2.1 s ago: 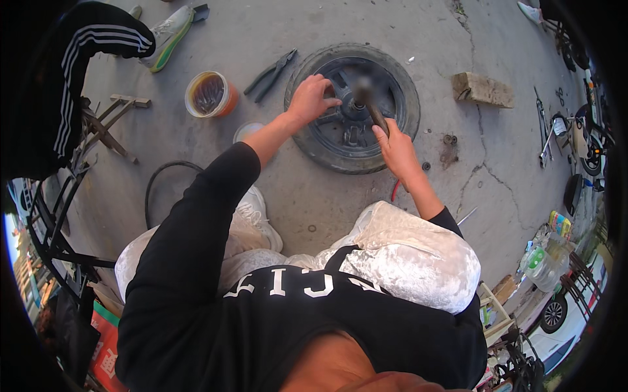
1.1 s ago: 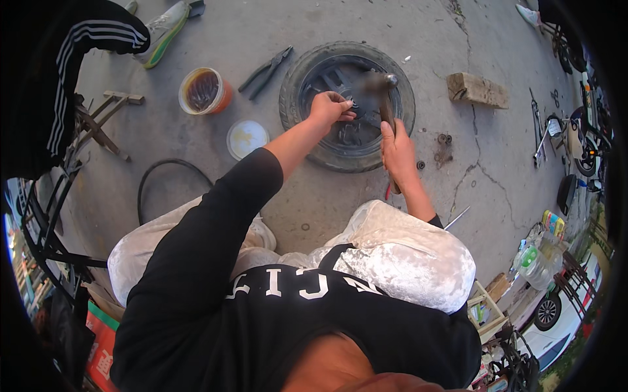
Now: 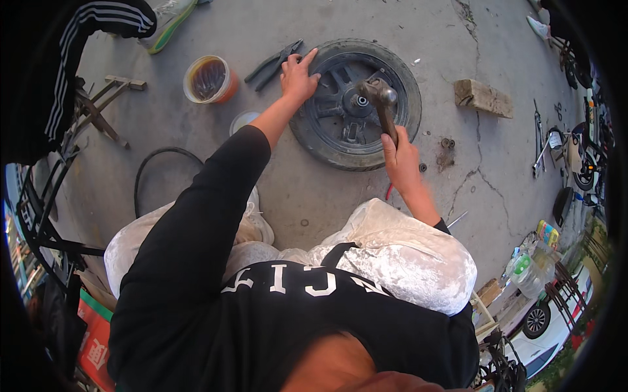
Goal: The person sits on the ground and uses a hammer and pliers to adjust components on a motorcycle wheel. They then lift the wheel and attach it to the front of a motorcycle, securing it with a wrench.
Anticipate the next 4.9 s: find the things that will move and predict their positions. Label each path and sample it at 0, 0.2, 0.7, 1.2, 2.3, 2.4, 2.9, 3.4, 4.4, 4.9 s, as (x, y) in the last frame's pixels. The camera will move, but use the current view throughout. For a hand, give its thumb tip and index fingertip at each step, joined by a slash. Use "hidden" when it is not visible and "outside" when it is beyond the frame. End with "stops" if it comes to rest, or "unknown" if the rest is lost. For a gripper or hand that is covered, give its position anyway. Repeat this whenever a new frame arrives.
ball-peen hammer with wooden handle: (386, 120) (382, 113) (379, 110) (390, 106) (384, 105) (392, 101) (380, 124) (376, 111) (386, 108) (382, 110)
right hand: (380, 132)/(386, 134) (383, 132)/(388, 133) (386, 111)/(390, 120) (391, 121)/(392, 133) (386, 113)/(389, 126) (392, 112)/(392, 126) (381, 135)/(387, 140) (370, 125)/(383, 130) (386, 116)/(390, 128) (384, 120)/(389, 127)

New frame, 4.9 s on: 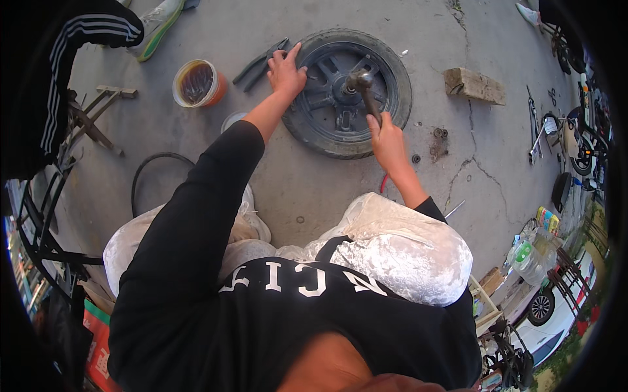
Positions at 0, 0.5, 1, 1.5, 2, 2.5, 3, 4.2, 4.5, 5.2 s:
ball-peen hammer with wooden handle: (370, 103) (381, 90) (377, 91) (366, 93) (378, 105) (396, 104) (456, 181) (468, 187) (468, 187) (457, 182)
steel punch rod: hidden hidden hidden hidden hidden (442, 248) (442, 248) (394, 145) (368, 131) (322, 63)
left hand: (305, 67)/(298, 43) (303, 68)/(297, 45) (302, 72)/(295, 48) (302, 67)/(295, 43) (298, 70)/(291, 44) (281, 63)/(274, 38) (305, 36)/(298, 20) (399, 162)/(395, 155) (374, 133)/(379, 139) (328, 78)/(327, 67)
right hand: (372, 112)/(378, 120) (376, 103)/(382, 114) (372, 101)/(379, 111) (366, 102)/(377, 111) (373, 111)/(379, 120) (377, 109)/(371, 124) (438, 178)/(440, 184) (421, 133)/(410, 132) (441, 147)/(441, 149) (447, 183)/(451, 189)

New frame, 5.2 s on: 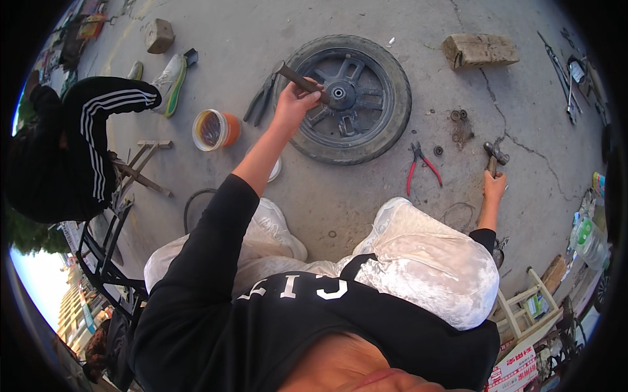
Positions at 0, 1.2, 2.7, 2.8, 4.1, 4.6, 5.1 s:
ball-peen hammer with wooden handle: (493, 167) (420, 130) (388, 108) (383, 107) (306, 149) (317, 148) (378, 144)
steel punch rod: (302, 83) (343, 74) (327, 89) (327, 90) (341, 94) (344, 99) (339, 73)
left hand: (319, 94)/(315, 84) (342, 91)/(336, 79) (339, 96)/(335, 89) (339, 96)/(335, 89) (339, 99)/(341, 88) (342, 97)/(343, 87) (343, 87)/(338, 73)
right hand: (487, 170)/(494, 175) (403, 137)/(407, 149) (387, 96)/(378, 109) (384, 98)/(376, 110) (368, 132)/(373, 121) (381, 117)/(385, 120) (387, 112)/(383, 124)

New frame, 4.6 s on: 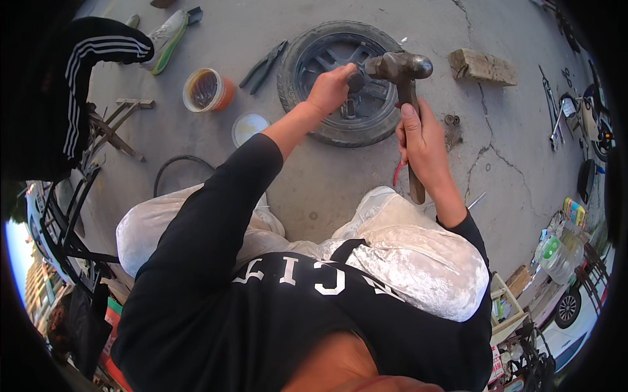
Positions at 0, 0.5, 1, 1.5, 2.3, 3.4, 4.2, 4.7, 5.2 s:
ball-peen hammer with wooden handle: (407, 101) (408, 97) (419, 52) (437, 54) (412, 84) (420, 117) (417, 87) (418, 45) (435, 45)
steel punch rod: (353, 82) (353, 56) (357, 59) (353, 54) (325, 65) (357, 79) (352, 53) (361, 57) (364, 58)
left hand: (351, 80)/(355, 71) (353, 72)/(351, 57) (354, 75)/(353, 58) (353, 72)/(350, 60) (341, 74)/(341, 66) (352, 78)/(356, 74) (356, 71)/(352, 58) (359, 74)/(357, 60) (360, 72)/(358, 58)
right hand: (404, 103)/(400, 108) (408, 100)/(397, 111) (426, 45)/(413, 63) (435, 48)/(423, 61) (413, 83)/(399, 92) (400, 128)/(399, 115) (418, 86)/(407, 100) (421, 41)/(411, 53) (433, 43)/(425, 57)

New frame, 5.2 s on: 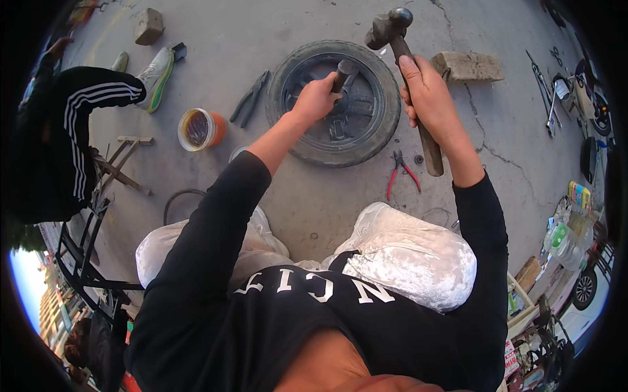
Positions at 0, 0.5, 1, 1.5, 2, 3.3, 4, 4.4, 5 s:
ball-peen hammer with wooden handle: (405, 61) (392, 101) (377, 106) (368, 110) (383, 115) (420, 65) (375, 107) (372, 110) (382, 109)
steel punch rod: (342, 78) (317, 90) (325, 97) (335, 96) (332, 86) (339, 80) (320, 92) (325, 90) (338, 89)
left hand: (340, 93)/(337, 79) (328, 98)/(328, 91) (335, 101)/(333, 92) (334, 98)/(335, 93) (340, 97)/(334, 87) (341, 95)/(334, 85) (334, 99)/(331, 90) (336, 98)/(332, 92) (341, 100)/(339, 88)
right hand: (401, 60)/(397, 74) (393, 102)/(382, 113) (374, 112)/(372, 115) (369, 126)/(365, 105) (385, 117)/(371, 124) (418, 62)/(406, 70) (375, 111)/(367, 115) (374, 113)/(367, 117) (382, 114)/(375, 116)

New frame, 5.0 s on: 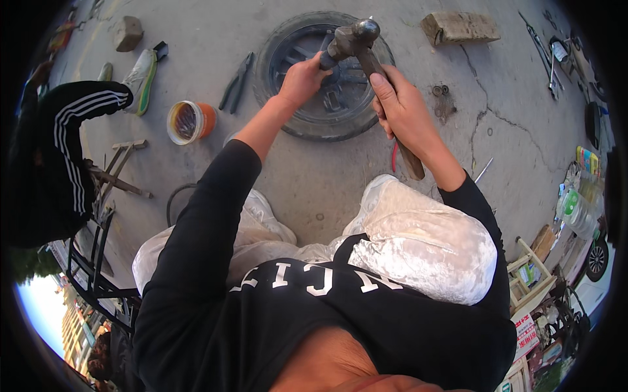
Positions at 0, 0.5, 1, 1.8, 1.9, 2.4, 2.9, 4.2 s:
ball-peen hammer with wooden handle: (374, 72) (424, 28) (424, 48) (384, 64) (368, 52) outside (353, 31) (381, 48)
steel punch rod: (327, 62) (329, 58) (310, 51) (303, 54) (305, 55) (317, 55) (317, 47) (331, 55)
right hand: (374, 76)/(367, 81) (420, 43)/(391, 23) (429, 44)/(405, 54) (382, 61)/(373, 73) (367, 54)/(365, 61) outside/(303, 12) (348, 27)/(348, 46) (385, 43)/(376, 51)

